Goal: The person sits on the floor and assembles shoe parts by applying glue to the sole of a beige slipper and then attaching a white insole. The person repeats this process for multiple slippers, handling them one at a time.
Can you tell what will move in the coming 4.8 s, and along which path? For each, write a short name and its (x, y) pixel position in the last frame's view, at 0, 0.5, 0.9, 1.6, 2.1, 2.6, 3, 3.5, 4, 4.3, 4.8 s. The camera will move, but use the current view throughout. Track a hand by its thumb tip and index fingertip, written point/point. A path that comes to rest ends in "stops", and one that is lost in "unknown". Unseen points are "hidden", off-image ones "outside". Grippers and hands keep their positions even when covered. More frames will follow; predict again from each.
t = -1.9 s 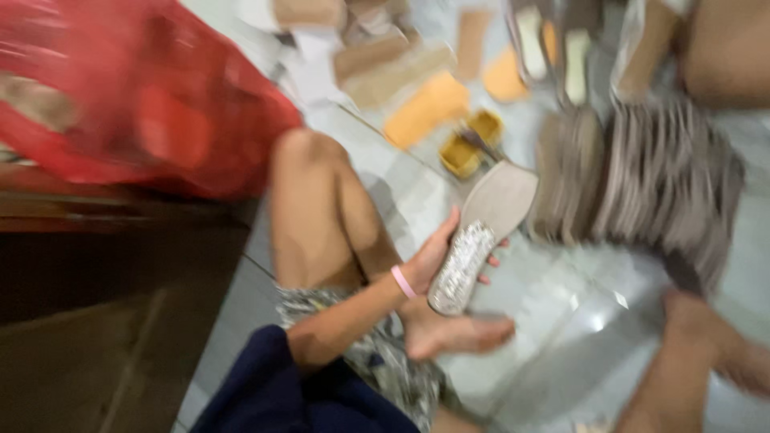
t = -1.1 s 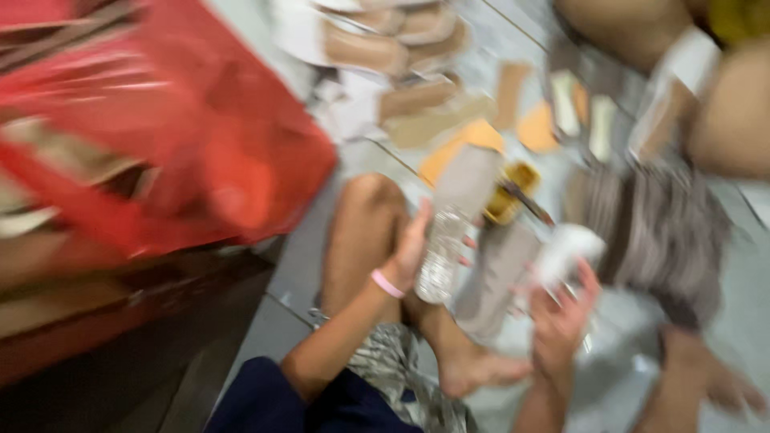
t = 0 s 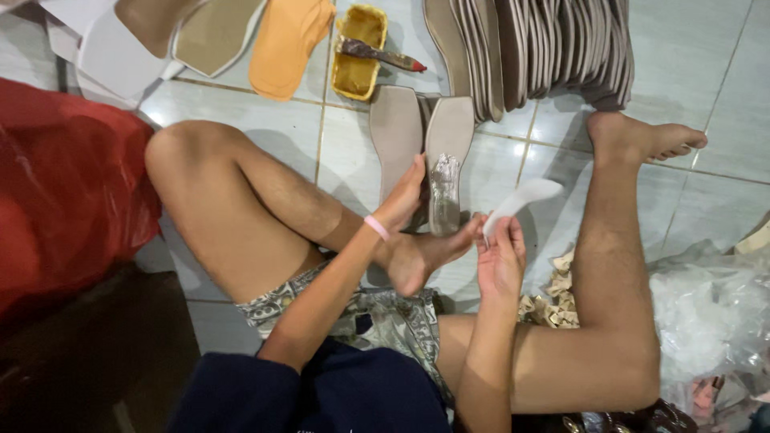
white curved insole strip: (520, 202) (510, 202) (479, 197) (470, 207) (728, 292) (686, 230) stops
left hand: (422, 146)/(441, 144) (423, 165)/(410, 126) (445, 190)/(444, 164) (466, 203)/(465, 206) (521, 246)/(524, 243) (473, 217)/(478, 213) (470, 220)/(478, 219) (459, 236)/(470, 235) (448, 237)/(454, 235) stops
right hand: (506, 226)/(508, 219) (497, 229)/(501, 218) (476, 225)/(481, 213) (472, 240)/(476, 229) (721, 322)/(723, 315) (745, 298)/(765, 304) (737, 288)/outside (755, 261)/outside outside outside (714, 292)/(708, 285)

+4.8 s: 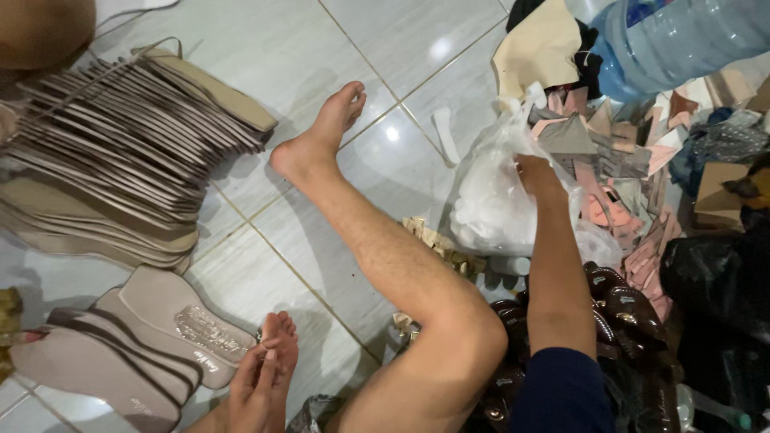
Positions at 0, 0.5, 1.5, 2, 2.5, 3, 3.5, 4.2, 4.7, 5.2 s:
white curved insole strip: hidden hidden (350, 346) (244, 386) (264, 362) (243, 374) (258, 321) (203, 319) (203, 326) (204, 329)
left hand: (274, 350)/(280, 339) (275, 350)/(281, 338) (264, 363)/(295, 333) (259, 392)/(256, 374) (246, 379)/(242, 356) (217, 357)/(227, 350) (188, 348)/(182, 328) (171, 305)/(172, 299) (174, 311)/(170, 305) (178, 312)/(172, 306)
right hand: (509, 153)/(505, 149) (505, 139)/(515, 148) (384, 317)/(373, 315) (277, 388)/(271, 361) (289, 369)/(281, 360) (279, 382)/(279, 373) (286, 342)/(288, 331) (251, 319)/(252, 306) (251, 324)/(249, 297) (246, 334)/(243, 305)

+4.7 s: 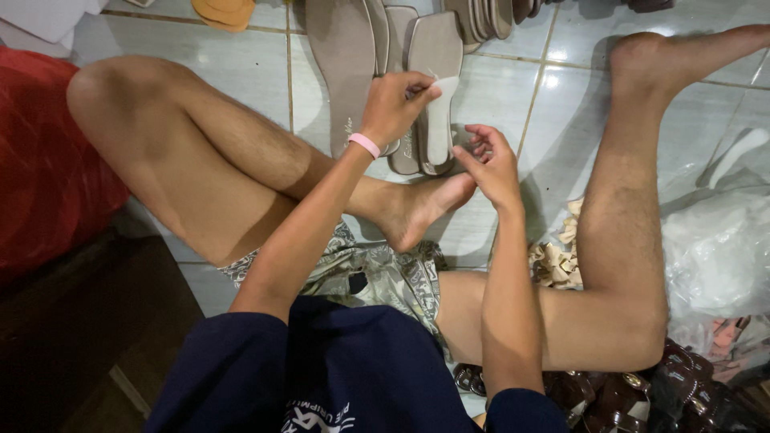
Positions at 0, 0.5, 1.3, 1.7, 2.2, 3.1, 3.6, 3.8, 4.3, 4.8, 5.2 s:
left hand: (444, 86)/(439, 76) (441, 89)/(435, 77) (442, 94)/(436, 81) (440, 94)/(435, 83) (441, 92)/(434, 82) (437, 98)/(431, 88) (434, 101)/(425, 84) (433, 101)/(421, 83) (436, 122)/(403, 82) (432, 112)/(399, 88) (435, 109)/(402, 87)
right hand: (452, 150)/(466, 126) (442, 154)/(456, 129) (440, 160)/(455, 131) (440, 161)/(454, 131) (441, 160)/(455, 132) (442, 162)/(455, 136) (441, 161)/(452, 137) (440, 161)/(452, 137) (449, 147)/(452, 138) (452, 145)/(451, 140) (448, 149)/(448, 137)

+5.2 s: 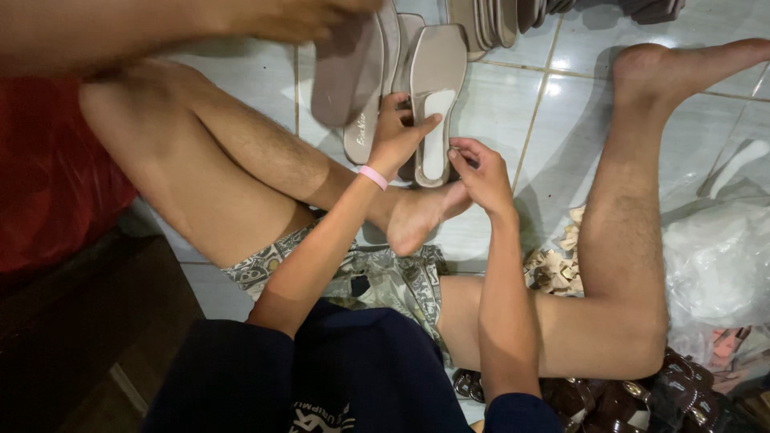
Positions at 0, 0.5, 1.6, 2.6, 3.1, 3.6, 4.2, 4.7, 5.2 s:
beige slipper sole with glued heel: (437, 103) (445, 97) (451, 90) (455, 86) (458, 85) (459, 84) (453, 85) (439, 86) (442, 90)
white curved insole strip: (436, 133) (438, 132) (442, 130) (445, 127) (449, 126) (449, 125) (443, 127) (436, 129) (437, 133)
left hand: (440, 115)/(407, 93) (444, 113)/(433, 95) (445, 112)/(437, 93) (446, 111)/(438, 92) (449, 108)/(441, 88) (452, 104)/(442, 83) (448, 96)/(440, 76) (449, 88)/(443, 70) (453, 91)/(445, 74)
right hand: (451, 155)/(451, 142) (453, 153)/(455, 140) (457, 151)/(461, 136) (450, 159)/(455, 136) (438, 167)/(448, 139) (438, 168)/(449, 140) (434, 167)/(445, 142) (429, 167)/(438, 141) (427, 168)/(436, 145)

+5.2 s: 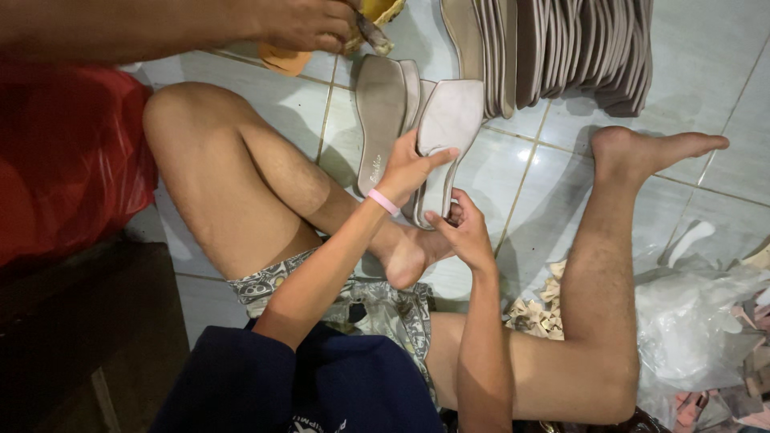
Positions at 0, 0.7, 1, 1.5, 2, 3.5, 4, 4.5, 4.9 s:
beige slipper sole with glued heel: (446, 150) (449, 149) (449, 152) (442, 153) (431, 157) (426, 148) (430, 147) (432, 154) (453, 177)
white curved insole strip: (438, 185) (441, 182) (440, 184) (437, 186) (426, 191) (426, 182) (428, 181) (419, 193) (432, 206)
left hand: (456, 152)/(450, 138) (448, 176)/(445, 154) (448, 177)/(444, 156) (444, 161)/(440, 148) (438, 158)/(432, 147) (430, 150)/(427, 138) (434, 149)/(428, 135) (430, 168)/(420, 155) (449, 187)/(446, 166)
right hand: (427, 215)/(436, 195) (432, 211)/(438, 195) (440, 197)/(440, 192) (435, 194)/(436, 187) (426, 199)/(429, 191) (438, 207)/(426, 199) (428, 213)/(421, 202) (423, 229)/(428, 212) (752, 317)/(766, 312)

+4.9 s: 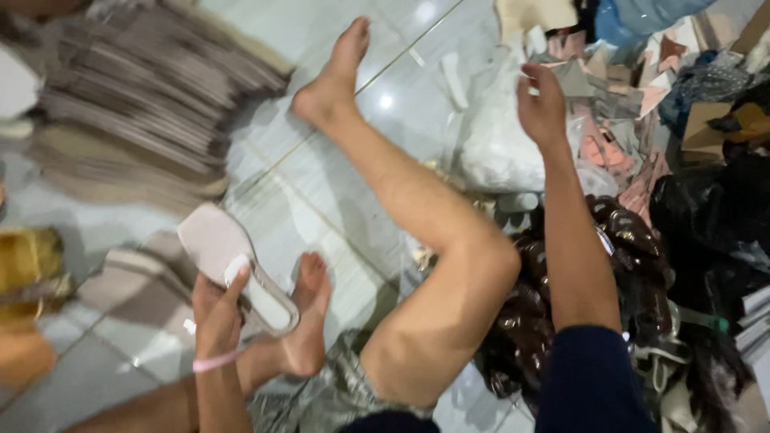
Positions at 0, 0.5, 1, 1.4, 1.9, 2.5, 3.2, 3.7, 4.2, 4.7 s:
beige slipper sole with glued heel: (236, 266) (270, 245) (267, 254) (272, 254) (262, 218) (257, 227) (244, 227) stops
white curved insole strip: (259, 292) (289, 265) (286, 276) (289, 276) (273, 242) (258, 258) (241, 270) (227, 279) (227, 279) hidden
clear plastic bag of white strips: (503, 138) (503, 138) (513, 141) (511, 134) (503, 148) (498, 174) (356, 251) stops
bunch of white insole strips: hidden hidden hidden hidden hidden hidden (137, 312) (91, 384) (20, 397) (24, 414)
left hand: (247, 271)/(233, 258) (278, 239)/(263, 225) (275, 249)/(260, 236) (273, 243)/(254, 229) (259, 201)/(230, 189) (247, 224)/(208, 210) (202, 319)/(179, 303) (214, 321)/(200, 303) (203, 315)/(195, 302) (190, 319)/(169, 313)
right hand: (509, 84)/(512, 69) (499, 129)/(511, 104) (504, 91)/(510, 93) (520, 91)/(543, 78) (333, 16)/(333, 24) (318, 28)/(328, 35) (86, 318)/(94, 302) (6, 406)/(17, 383) outside (189, 274)/(183, 248)

